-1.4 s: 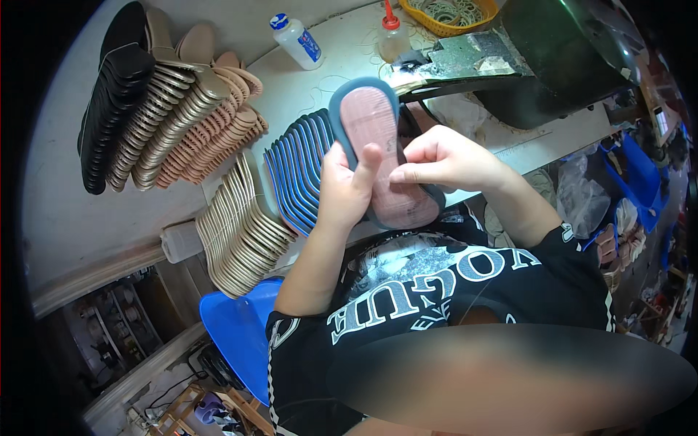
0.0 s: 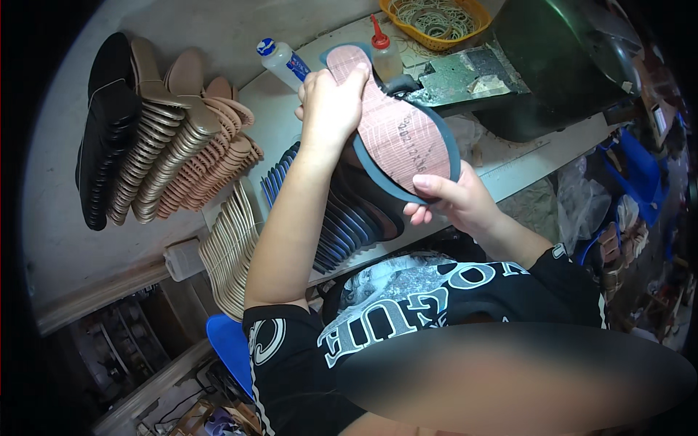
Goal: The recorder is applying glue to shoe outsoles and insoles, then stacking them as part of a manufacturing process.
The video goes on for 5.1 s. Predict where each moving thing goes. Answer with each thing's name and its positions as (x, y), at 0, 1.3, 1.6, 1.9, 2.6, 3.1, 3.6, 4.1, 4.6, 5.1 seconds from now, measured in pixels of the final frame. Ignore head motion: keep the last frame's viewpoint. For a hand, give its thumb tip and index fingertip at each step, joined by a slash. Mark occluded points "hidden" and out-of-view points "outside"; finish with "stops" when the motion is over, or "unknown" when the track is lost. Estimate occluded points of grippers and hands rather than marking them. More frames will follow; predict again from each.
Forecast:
pink insole with dark blue edging: (390, 129) (340, 129) (345, 141) (366, 175) (403, 166) (397, 143) (372, 106) (354, 118) (346, 192) (418, 157)
left hand: (364, 68)/(338, 80) (357, 106)/(340, 110) (355, 105)/(339, 119) (366, 113)/(353, 139) (379, 113)/(347, 133) (364, 82)/(330, 112) (347, 71)/(325, 44) (367, 99)/(342, 97) (376, 114)/(353, 133) (381, 100)/(350, 136)
right hand: (420, 181)/(406, 180) (395, 111)/(372, 124) (397, 103)/(375, 116) (397, 100)/(380, 116) (398, 131)/(394, 145) (417, 168)/(405, 176) (396, 121)/(381, 132) (394, 101)/(374, 118) (392, 101)/(377, 120) (453, 160)/(445, 172)

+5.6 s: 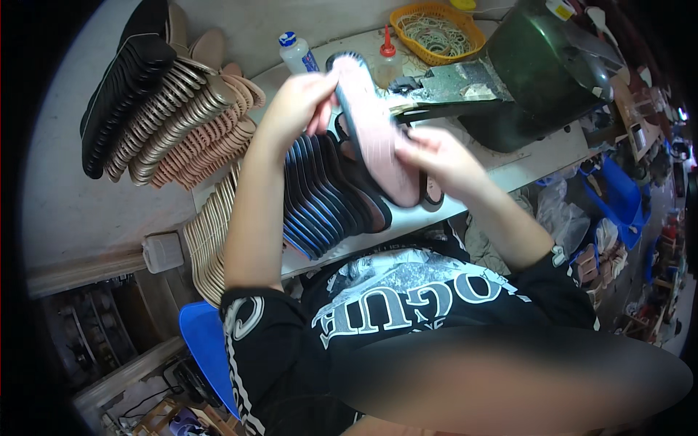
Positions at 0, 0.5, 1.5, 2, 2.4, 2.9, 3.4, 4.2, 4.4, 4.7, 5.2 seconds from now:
pink insole with dark blue edging: (373, 129) (411, 204) stops
pink insole with dark blue edging: (362, 192) (362, 192) (364, 225) (365, 209) (361, 186) (387, 138) (387, 132) (377, 122) (373, 117) (364, 110) (345, 113)
left hand: (331, 84)/(326, 112) (336, 190)/(329, 181) (341, 191)/(343, 166) (380, 193)/(348, 160) (361, 141)/(331, 115) (369, 75)/(351, 76) (367, 69)/(351, 71) (354, 61)/(324, 65) (352, 62)/(316, 48) (364, 105)/(364, 90) (358, 105)/(343, 99)
right hand: (398, 157)/(396, 166) (393, 196)/(389, 172) (424, 246)/(403, 252) (378, 231)/(392, 238) (420, 237)/(389, 232) (422, 168)/(402, 160) (427, 156)/(406, 152) (407, 150)/(385, 158) (400, 140)/(380, 147) (391, 121)/(372, 126) (390, 101)/(370, 115)

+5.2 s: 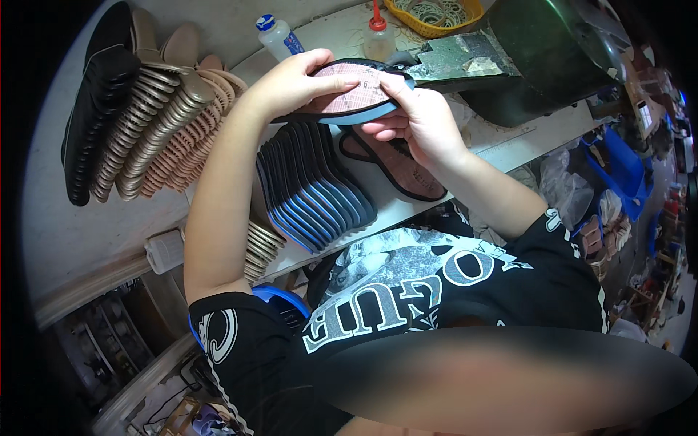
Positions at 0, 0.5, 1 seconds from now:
pink insole with dark blue edging: (340, 94) (341, 140) (400, 126)
left hand: (354, 85)/(338, 79) (366, 93)/(342, 108) (387, 92)/(354, 125)
right hand: (390, 80)/(368, 95) (389, 80)/(376, 95) (402, 120)/(393, 125)

